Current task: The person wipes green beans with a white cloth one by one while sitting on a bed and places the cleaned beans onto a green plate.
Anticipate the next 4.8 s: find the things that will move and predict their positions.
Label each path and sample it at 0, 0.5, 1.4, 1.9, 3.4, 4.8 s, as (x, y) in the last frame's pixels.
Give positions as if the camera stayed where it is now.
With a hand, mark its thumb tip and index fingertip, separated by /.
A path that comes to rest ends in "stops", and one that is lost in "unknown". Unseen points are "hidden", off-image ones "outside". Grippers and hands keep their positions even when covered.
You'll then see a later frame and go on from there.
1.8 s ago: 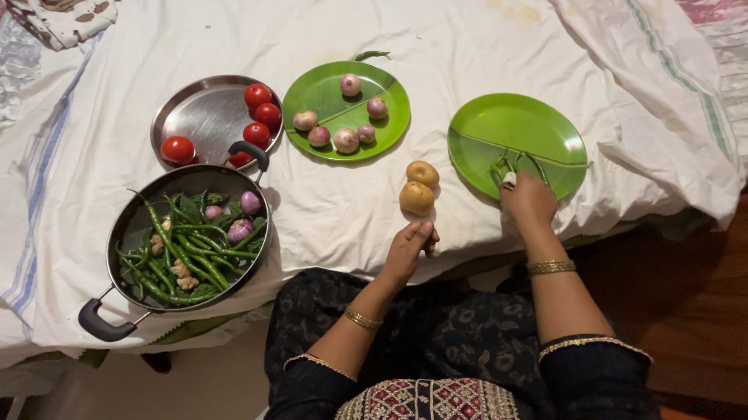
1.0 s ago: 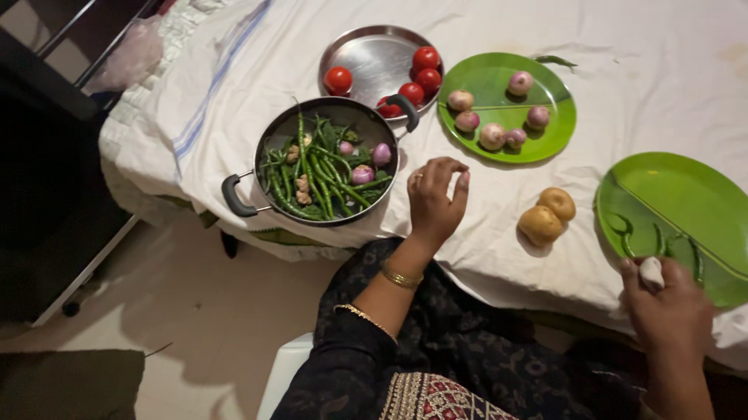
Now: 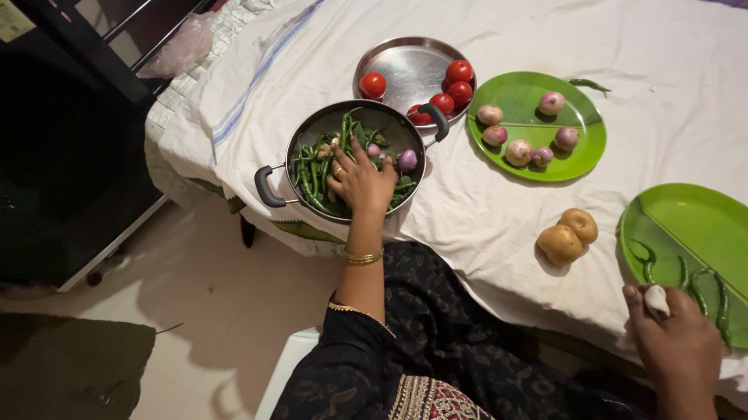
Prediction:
small white cloth: (656, 300) (650, 297) (675, 282) (580, 283) (573, 291) (675, 299)
long green bean: hidden hidden (480, 183) (577, 287) (552, 277) (598, 245)
left hand: (389, 160)/(351, 136) (382, 162)/(354, 144) (473, 211)/(486, 202) (568, 302)/(565, 318) (535, 255)/(520, 278) (531, 254)/(534, 268)
right hand: (626, 289)/(648, 304) (620, 289)/(643, 300) (651, 270)/(653, 263) (581, 279)/(574, 284) (565, 285)/(577, 281) (668, 289)/(636, 281)

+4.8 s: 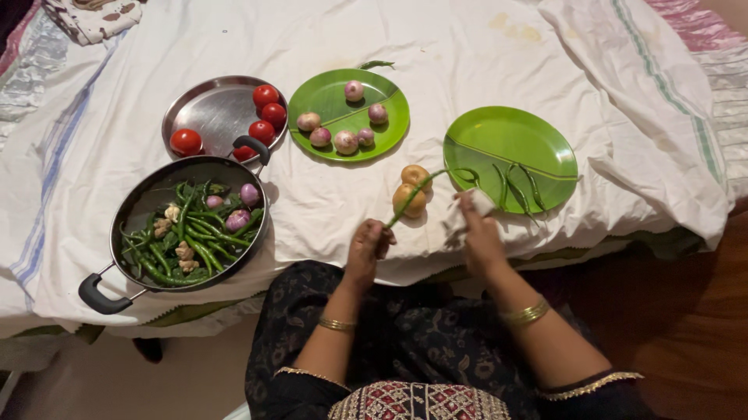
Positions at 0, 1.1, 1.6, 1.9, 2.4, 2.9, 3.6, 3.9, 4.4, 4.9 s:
small white cloth: (477, 205) (482, 206) (493, 202) (510, 198) (429, 230) (461, 222) (476, 203) (409, 238) (423, 238) (458, 217)
long green bean: (414, 192) (462, 236) (462, 234) (442, 217) (436, 212) (451, 216) (434, 211) (393, 209) (417, 211) (446, 225)
left hand: (374, 224)/(383, 233) (434, 255)/(438, 265) (439, 262)/(441, 267) (432, 255)/(434, 257) (418, 246)/(416, 243) (429, 251)/(424, 249) (414, 242)/(408, 241) (408, 246)/(406, 242) (417, 260)/(416, 249) (430, 250)/(425, 248)
right hand: (467, 201)/(452, 205) (488, 190)/(469, 210) (494, 191)/(478, 203) (526, 184)/(505, 188) (415, 233)/(424, 217) (441, 215)/(444, 210) (474, 201)/(480, 189) (405, 246)/(412, 209) (421, 242)/(418, 225) (455, 206)/(449, 207)

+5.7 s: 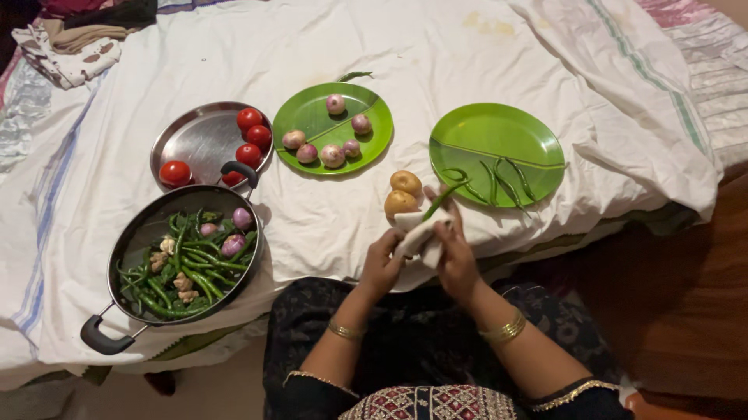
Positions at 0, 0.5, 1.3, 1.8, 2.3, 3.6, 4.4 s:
small white cloth: (421, 234) (412, 250) (462, 218) (475, 206) (402, 249) (396, 236) (403, 237)
long green bean: (436, 204) (419, 207) (442, 232) (426, 210) (434, 230) (432, 230) hidden
left hand: (408, 245)/(410, 242) (415, 262)/(413, 240) (422, 255)/(419, 252) (410, 242)/(409, 243) (398, 248)/(407, 228) (396, 240)/(404, 233) (395, 240)/(400, 251)
right hand: (446, 223)/(443, 197) (409, 242)/(404, 223) (470, 199)/(469, 184) (489, 196)/(506, 166) (402, 270)/(394, 222) (408, 259)/(407, 241) (406, 251)/(401, 217)

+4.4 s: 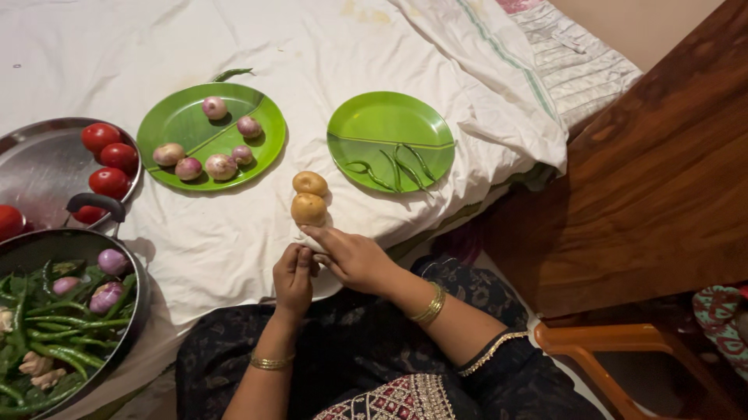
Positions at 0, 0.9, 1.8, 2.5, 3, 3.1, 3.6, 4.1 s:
small white cloth: (312, 245) (329, 231) (353, 221) (337, 233) (365, 204) (369, 203) (358, 213) (417, 181)
long green bean: hidden (303, 236) (325, 202) (328, 203) (354, 226) (355, 226) (349, 236) (351, 216)
left hand: (306, 248)/(314, 259) (253, 239)/(266, 243) (306, 247)/(312, 249) (332, 263)/(335, 255) (339, 260)/(341, 261) (340, 260)/(342, 261) (344, 261)/(348, 258) (342, 257)/(348, 257)
right hand: (318, 259)/(305, 225) (338, 243)/(331, 221) (353, 212)/(349, 199) (325, 240)/(327, 236) (356, 207)/(355, 207) (357, 206)/(356, 208) (346, 218)/(346, 214) (411, 175)/(408, 175)

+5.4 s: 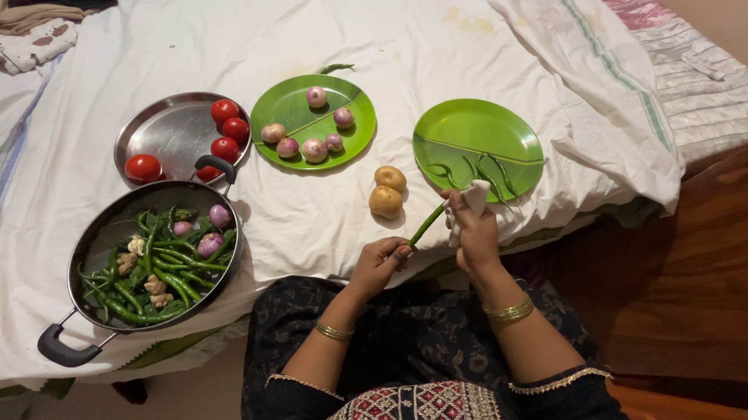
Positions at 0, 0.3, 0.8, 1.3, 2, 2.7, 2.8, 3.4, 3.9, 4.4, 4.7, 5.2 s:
small white cloth: (470, 203) (484, 196) (442, 209) (481, 193) (421, 224) (544, 172) (545, 171) (534, 166) (532, 168) (551, 163) (548, 165) (545, 166)
long green bean: (431, 218) (434, 216) (419, 205) (427, 212) (400, 189) (521, 156) (518, 157) (508, 159) stops
left hand: (408, 249)/(413, 251) (407, 248)/(412, 252) (399, 242)/(405, 247) (404, 247)/(408, 250) (392, 241)/(400, 244) (390, 241)/(396, 248) stops
right hand: (454, 194)/(444, 196) (470, 187)/(459, 190) (425, 210)/(428, 219) (460, 188)/(461, 191) (404, 230)/(398, 229) (541, 185)/(547, 178) (540, 184)/(546, 176) (538, 180)/(541, 165) (536, 179)/(539, 162) (551, 167)/(558, 159) (546, 174)/(552, 171) (540, 176)/(546, 172)

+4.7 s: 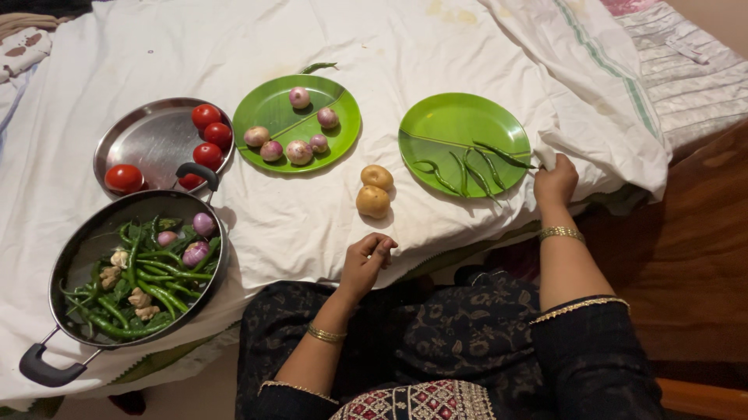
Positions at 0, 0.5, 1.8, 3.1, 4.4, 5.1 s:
small white cloth: (545, 156) (541, 158) (375, 268) (387, 234) (370, 299) (382, 263)
green bean: hidden hidden hidden (116, 260) hidden (341, 280)
left hand: (389, 242)/(393, 249) (391, 242)/(395, 249) (159, 262)/(147, 256) (135, 281)/(131, 275) (356, 286)/(354, 291) (308, 299)/(308, 296)
right hand: (543, 166)/(548, 163) (537, 168)/(543, 164) (379, 262)/(360, 250) (370, 237)/(378, 196) (378, 290)/(364, 279) (391, 258)/(380, 250)

